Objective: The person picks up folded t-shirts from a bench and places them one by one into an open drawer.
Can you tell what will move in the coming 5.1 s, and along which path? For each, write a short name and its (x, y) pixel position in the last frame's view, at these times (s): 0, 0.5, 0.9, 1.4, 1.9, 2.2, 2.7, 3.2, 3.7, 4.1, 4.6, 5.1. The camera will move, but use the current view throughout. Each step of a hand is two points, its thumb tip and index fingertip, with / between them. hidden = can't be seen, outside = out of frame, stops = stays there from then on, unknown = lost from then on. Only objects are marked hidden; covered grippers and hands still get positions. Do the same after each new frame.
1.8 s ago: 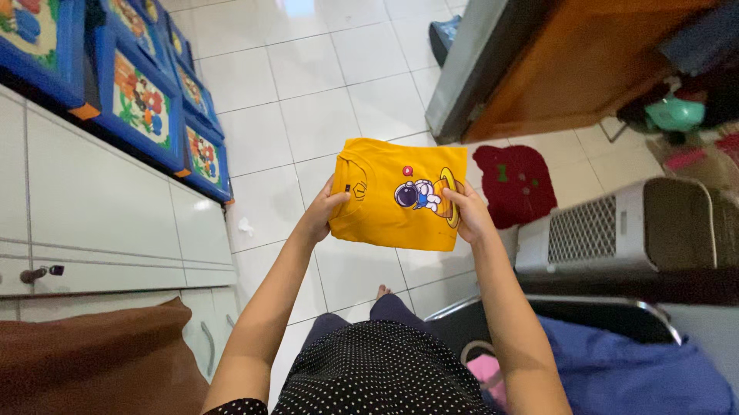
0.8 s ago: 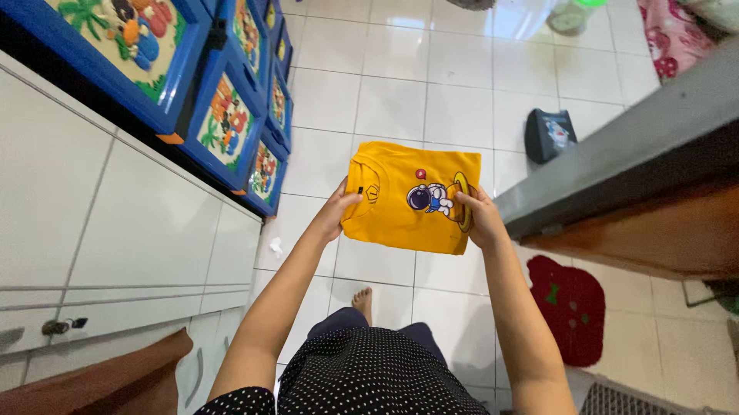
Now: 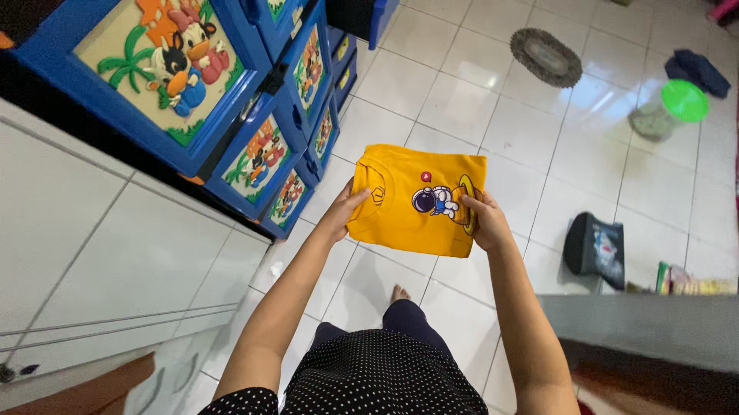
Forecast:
yellow astronaut t-shirt: (417, 201) (427, 134) (412, 87) (390, 33) outside outside outside outside outside outside outside outside
left hand: (368, 191)/(368, 175) (388, 123)/(382, 112) (375, 66)/(370, 58) (352, 2)/outside outside outside outside outside outside outside outside outside
right hand: (465, 196)/(462, 185) (477, 107)/(470, 98) (455, 52)/(449, 46) outside outside outside outside outside outside outside outside outside

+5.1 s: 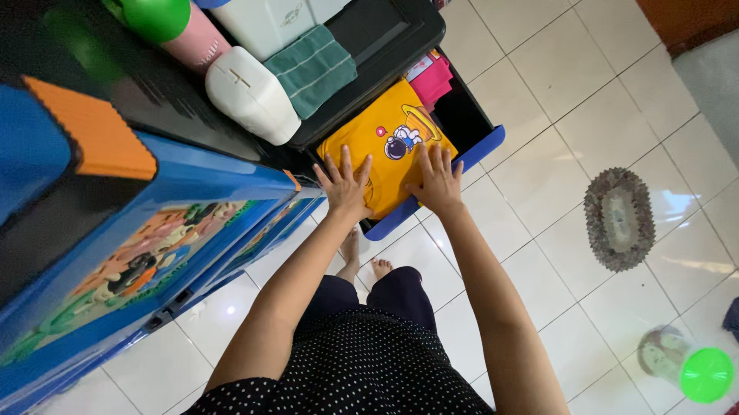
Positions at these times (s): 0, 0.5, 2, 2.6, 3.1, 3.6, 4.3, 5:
left hand: (372, 215)/(368, 154) (372, 203)/(354, 166) outside outside outside outside outside outside
right hand: (408, 191)/(424, 144) (409, 202)/(421, 165) (326, 400)/(311, 378) outside outside outside outside outside

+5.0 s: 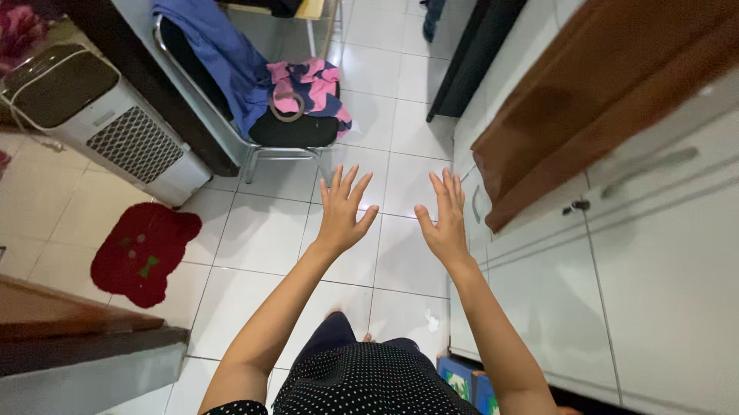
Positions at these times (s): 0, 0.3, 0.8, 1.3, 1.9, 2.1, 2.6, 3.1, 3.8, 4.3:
left hand: (376, 209)/(369, 176) (363, 159)/(356, 127) (346, 77)/(340, 46) (358, 18)/outside outside outside outside outside outside outside
right hand: (415, 206)/(431, 175) (397, 148)/(409, 120) (375, 63)/(387, 38) (384, 3)/outside outside outside outside outside outside outside

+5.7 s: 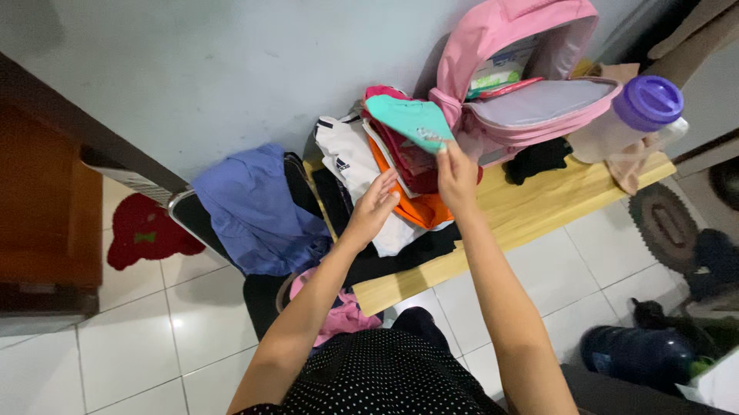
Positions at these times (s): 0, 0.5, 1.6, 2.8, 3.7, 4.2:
turquoise Labubu t-shirt: (410, 121) (415, 172) (412, 213) (310, 313) outside outside
left hand: (398, 194)/(394, 168) (395, 182)/(398, 179) (401, 239)/(385, 218) (289, 404)/(273, 377) outside outside
right hand: (443, 150)/(437, 144) (436, 222)/(425, 216) (460, 210)/(453, 192) (338, 325)/(318, 298) outside outside

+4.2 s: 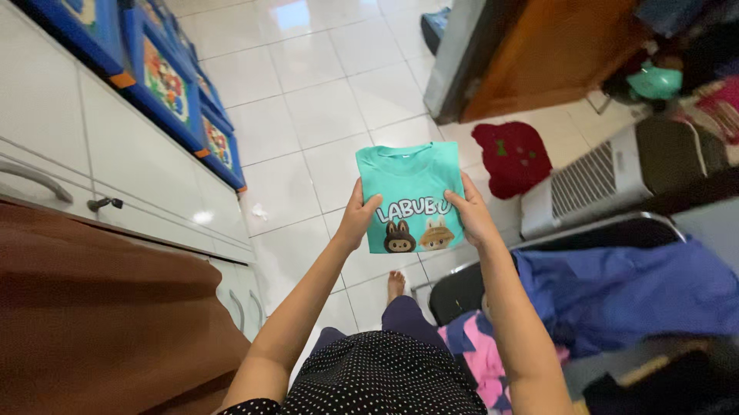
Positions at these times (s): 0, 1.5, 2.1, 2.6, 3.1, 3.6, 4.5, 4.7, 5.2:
turquoise Labubu t-shirt: (411, 197) outside outside outside outside outside outside outside outside
left hand: (379, 198)/(376, 174) (286, 11)/(273, 3) outside outside outside outside outside outside outside
right hand: (445, 194)/(447, 169) outside outside outside outside outside outside outside outside

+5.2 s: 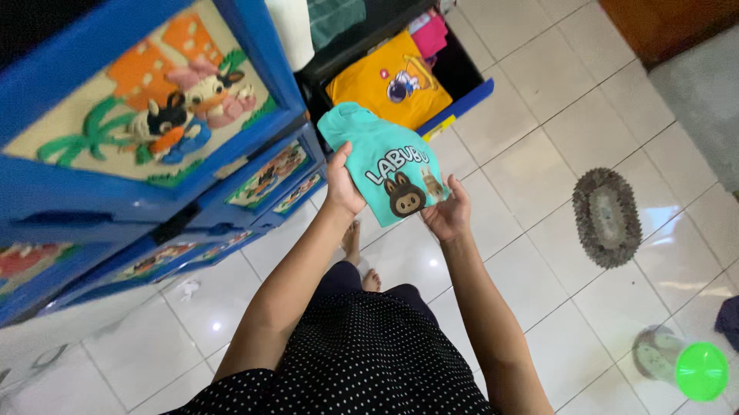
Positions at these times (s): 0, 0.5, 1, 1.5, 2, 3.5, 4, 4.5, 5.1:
turquoise Labubu t-shirt: (383, 160) (394, 87) (406, 90) (390, 78) (385, 90) (387, 96) stops
left hand: (348, 142)/(371, 133) (362, 73)/(380, 57) (316, 69)/(351, 55) (371, 89)/(356, 56) (370, 108)/(347, 73) (390, 122)/(373, 84) (383, 114)/(366, 86) (368, 132)/(349, 105) (306, 205)/(265, 188)
right hand: (454, 175)/(428, 171) (433, 96)/(419, 91) (446, 79)/(437, 72) (436, 53)/(426, 30) (427, 70)/(425, 59) (413, 105)/(409, 68) (414, 100)/(413, 70) (407, 105)/(404, 71) (335, 171)/(319, 136)

